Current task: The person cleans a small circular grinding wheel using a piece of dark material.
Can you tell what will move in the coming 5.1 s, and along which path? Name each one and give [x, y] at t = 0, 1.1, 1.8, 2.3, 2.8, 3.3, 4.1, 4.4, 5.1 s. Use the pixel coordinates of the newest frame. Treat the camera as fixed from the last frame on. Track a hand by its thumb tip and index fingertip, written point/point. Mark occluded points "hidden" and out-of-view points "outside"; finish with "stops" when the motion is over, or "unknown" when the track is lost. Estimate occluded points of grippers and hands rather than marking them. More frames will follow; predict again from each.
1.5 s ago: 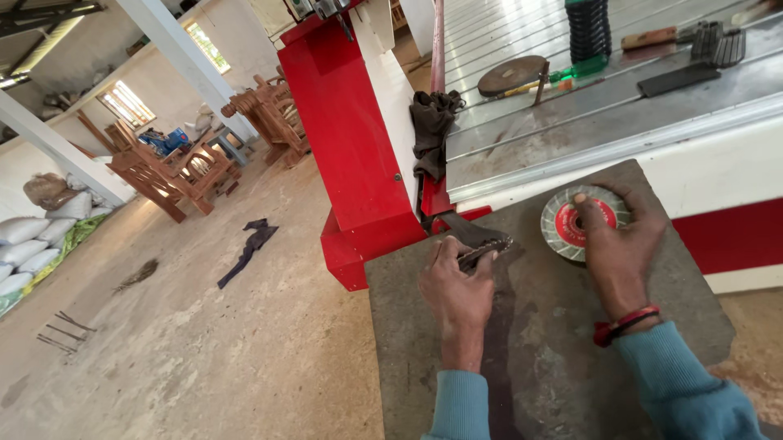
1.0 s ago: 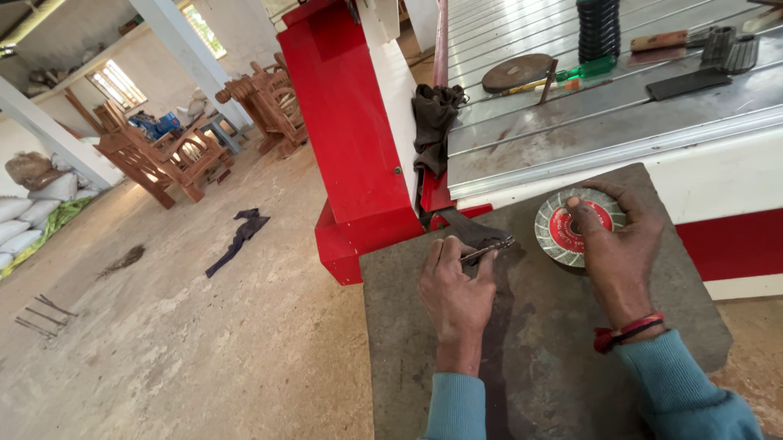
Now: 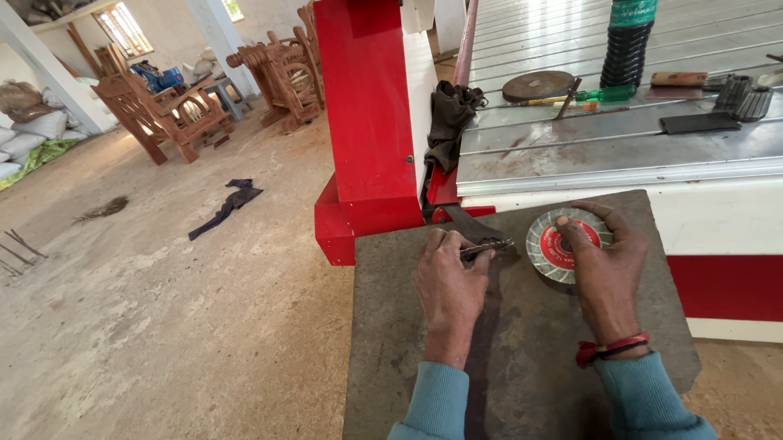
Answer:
small grinding wheel with red label: [570, 244] [552, 242] [547, 228] [551, 236] [544, 227] [550, 237] [547, 224] [548, 231] [544, 221]
right hand: [562, 221]/[573, 207] [543, 220]/[560, 203] [544, 214]/[562, 202] [545, 208]/[564, 195] [541, 206]/[560, 195] [544, 209]/[565, 197] [543, 206]/[564, 195] [543, 216]/[564, 206] [543, 202]/[562, 191]

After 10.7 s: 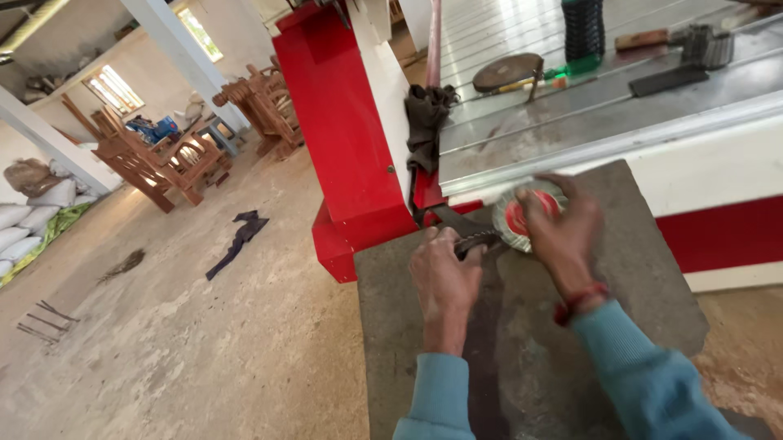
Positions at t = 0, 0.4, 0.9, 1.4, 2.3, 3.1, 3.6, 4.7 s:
small grinding wheel with red label: [530, 215] [521, 211] [539, 231] [525, 207] [531, 216] [525, 210] [531, 222] [522, 205]
right hand: [525, 201]/[543, 186] [519, 193]/[536, 179] [527, 201]/[544, 185] [522, 188]/[539, 173] [525, 199]/[545, 185] [521, 190]/[538, 176] [523, 204]/[540, 189] [518, 187]/[537, 172]

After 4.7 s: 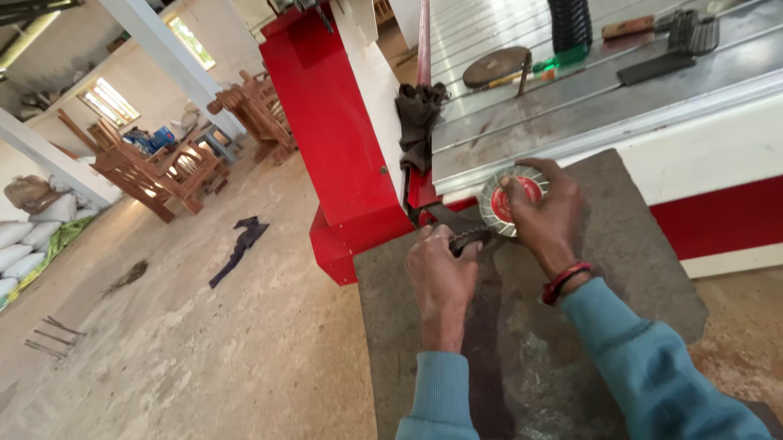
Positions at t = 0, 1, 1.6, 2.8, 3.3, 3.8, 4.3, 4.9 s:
small grinding wheel with red label: [515, 199] [518, 200] [517, 206] [524, 213] [514, 202] [520, 208] [516, 208] [525, 217]

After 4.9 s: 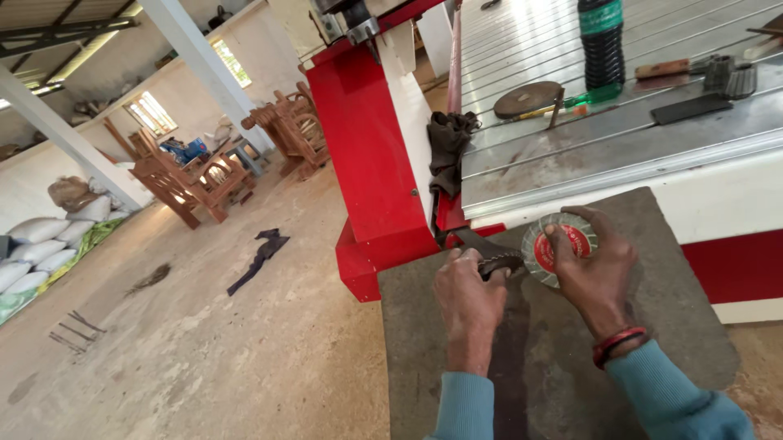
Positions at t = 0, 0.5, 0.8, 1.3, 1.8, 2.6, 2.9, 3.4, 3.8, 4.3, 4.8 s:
small grinding wheel with red label: [560, 248] [546, 231] [553, 235] [552, 237] [588, 235] [555, 328] [549, 331] [544, 333] [541, 337] [552, 328] [592, 277]
right hand: [546, 220]/[565, 202] [543, 215]/[559, 199] [550, 219]/[565, 201] [546, 218]/[562, 201] [577, 222]/[588, 207] [522, 311]/[529, 249] [522, 317]/[529, 250] [519, 320]/[530, 251] [517, 320]/[526, 251] [527, 311]/[533, 263] [575, 265]/[588, 231]

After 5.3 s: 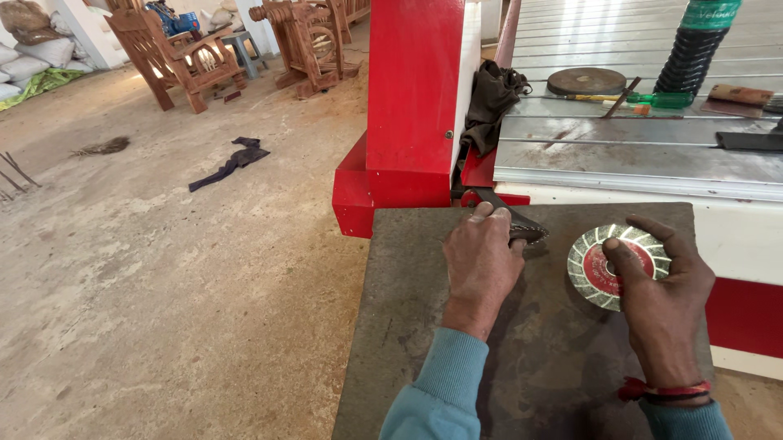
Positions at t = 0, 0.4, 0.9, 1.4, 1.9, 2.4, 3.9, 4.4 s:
small grinding wheel with red label: [618, 266] [616, 264] [600, 240] [584, 233] [582, 250] [577, 231] [579, 227] [582, 237]
left hand: [522, 246]/[506, 224] [521, 247]/[505, 225] [520, 247]/[505, 227] [518, 250]/[501, 231] [516, 253]/[497, 243] stops
right hand: [610, 245]/[625, 222] [609, 241]/[621, 224] [589, 216]/[606, 200] [577, 212]/[599, 200] [577, 214]/[605, 207] [581, 211]/[599, 203] [581, 211]/[606, 203] [580, 220]/[601, 211]

